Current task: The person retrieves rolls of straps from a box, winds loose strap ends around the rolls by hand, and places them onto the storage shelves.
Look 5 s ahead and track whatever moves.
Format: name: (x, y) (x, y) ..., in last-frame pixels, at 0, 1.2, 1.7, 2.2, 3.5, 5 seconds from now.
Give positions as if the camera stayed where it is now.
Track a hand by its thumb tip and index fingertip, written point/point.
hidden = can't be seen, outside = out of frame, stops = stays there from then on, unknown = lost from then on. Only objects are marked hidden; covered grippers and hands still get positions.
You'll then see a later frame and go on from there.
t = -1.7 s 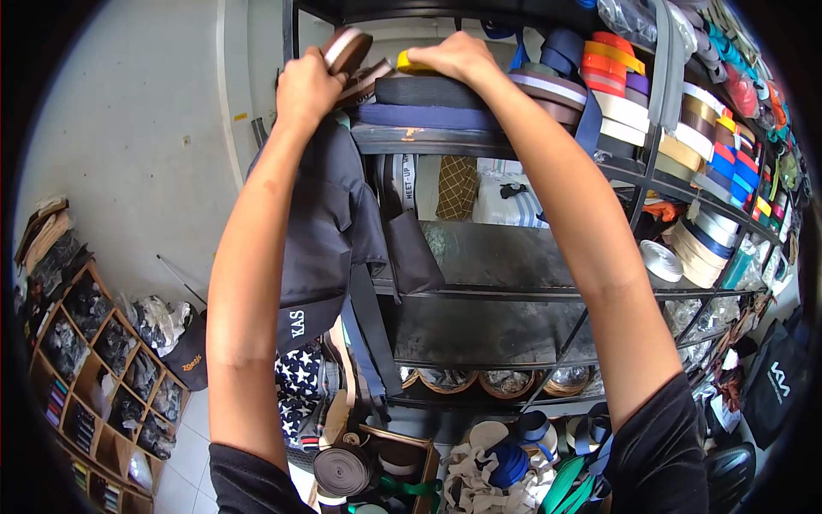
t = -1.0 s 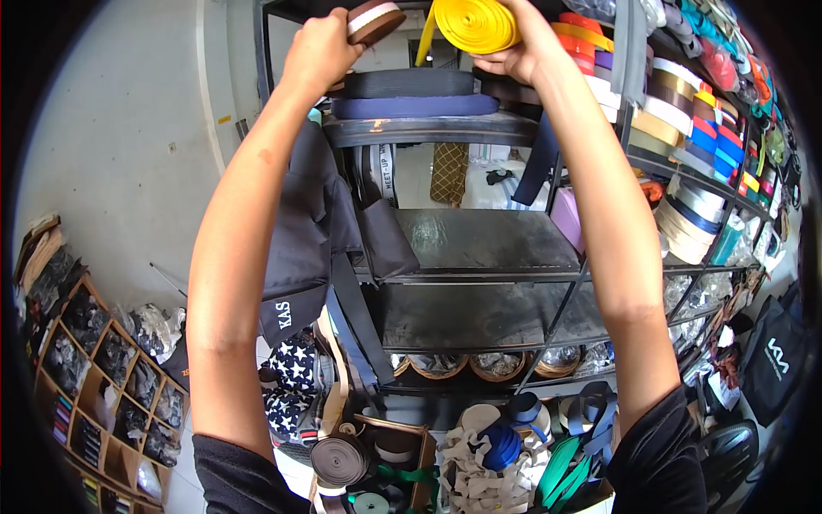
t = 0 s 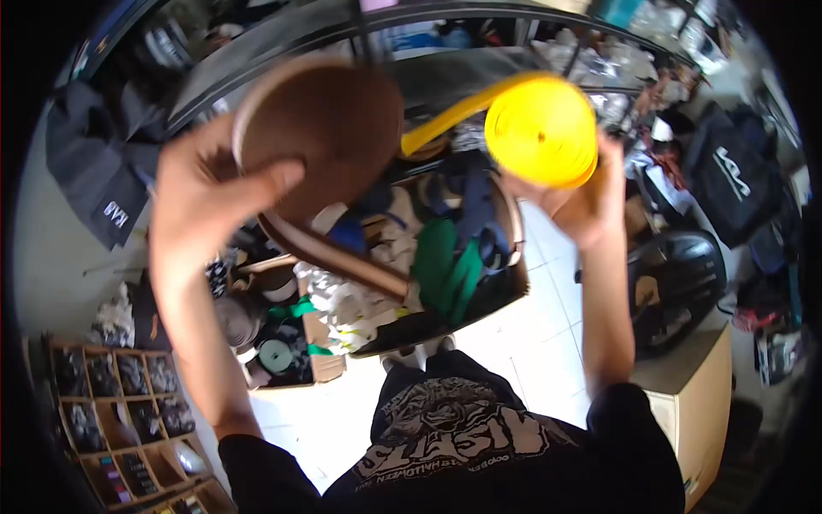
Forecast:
yellow strap roll: (541, 132) (630, 194) (619, 142) (649, 102) (643, 86) (641, 105)
brown strap roll with white stripe: (319, 135) (452, 279) (461, 288) stops
left hand: (292, 176)/(287, 129) (457, 284)/(436, 282) (629, 135)/(613, 100) (657, 96)/(649, 90) (641, 82)/(633, 80) (638, 87)/(630, 90)
right hand: (601, 129)/(537, 116) (651, 187)/(623, 189) (635, 132)/(611, 137) (660, 97)/(643, 103) (653, 96)/(641, 89) (648, 106)/(639, 107)

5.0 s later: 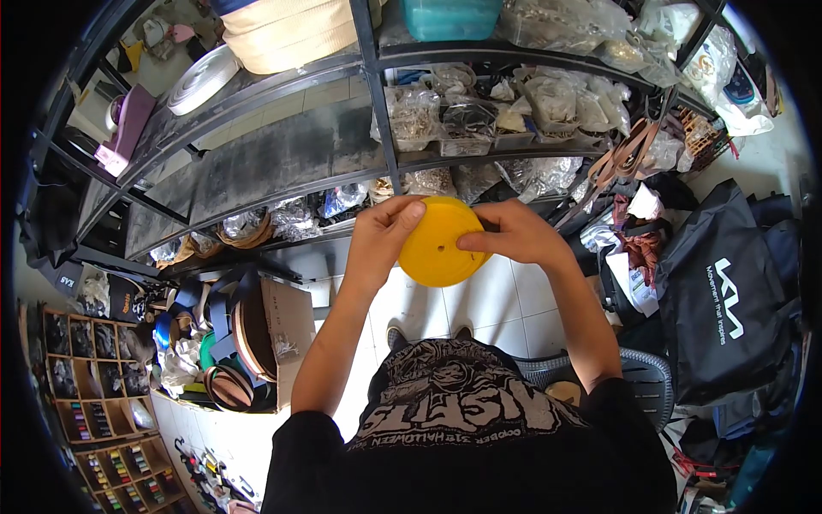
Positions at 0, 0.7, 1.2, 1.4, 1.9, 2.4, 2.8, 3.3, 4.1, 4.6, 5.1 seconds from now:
yellow strap roll: (441, 242) (437, 188) (458, 230) (474, 246) (524, 189) (637, 197) (683, 142) hidden hidden hidden hidden
left hand: (422, 207)/(428, 203) (426, 222)/(424, 207) (434, 261)/(445, 258) (443, 274)/(453, 264) (529, 237)/(545, 192) (631, 239)/(665, 203) (663, 163)/(705, 133) unknown
right hand: (461, 244)/(461, 233) (472, 236)/(464, 219) (506, 253)/(492, 200) (515, 290)/(463, 192) (522, 217)/(517, 170) (649, 225)/(606, 152) (695, 165)/(659, 99) unknown

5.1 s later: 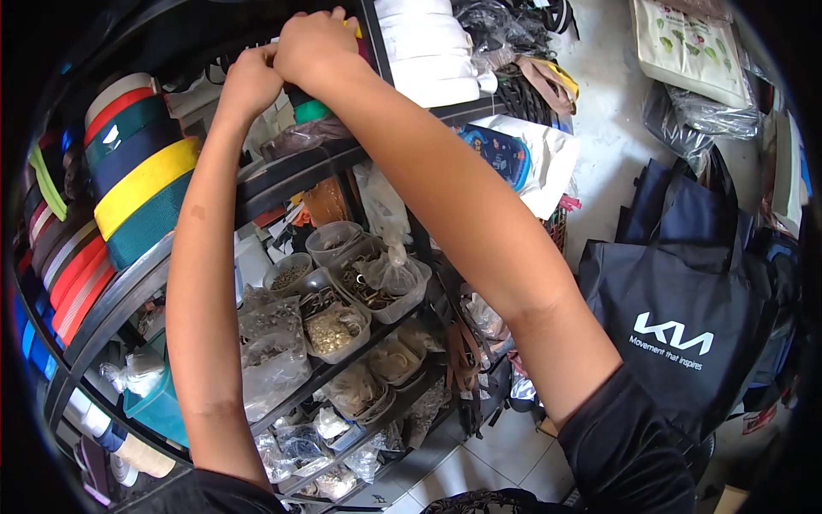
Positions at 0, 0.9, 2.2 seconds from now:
yellow strap roll: (349, 24) (307, 40) hidden
left hand: (289, 64)/(293, 51) (270, 67)/(262, 26) unknown
right hand: (277, 57)/(304, 24) (325, 19)/(335, 15) outside

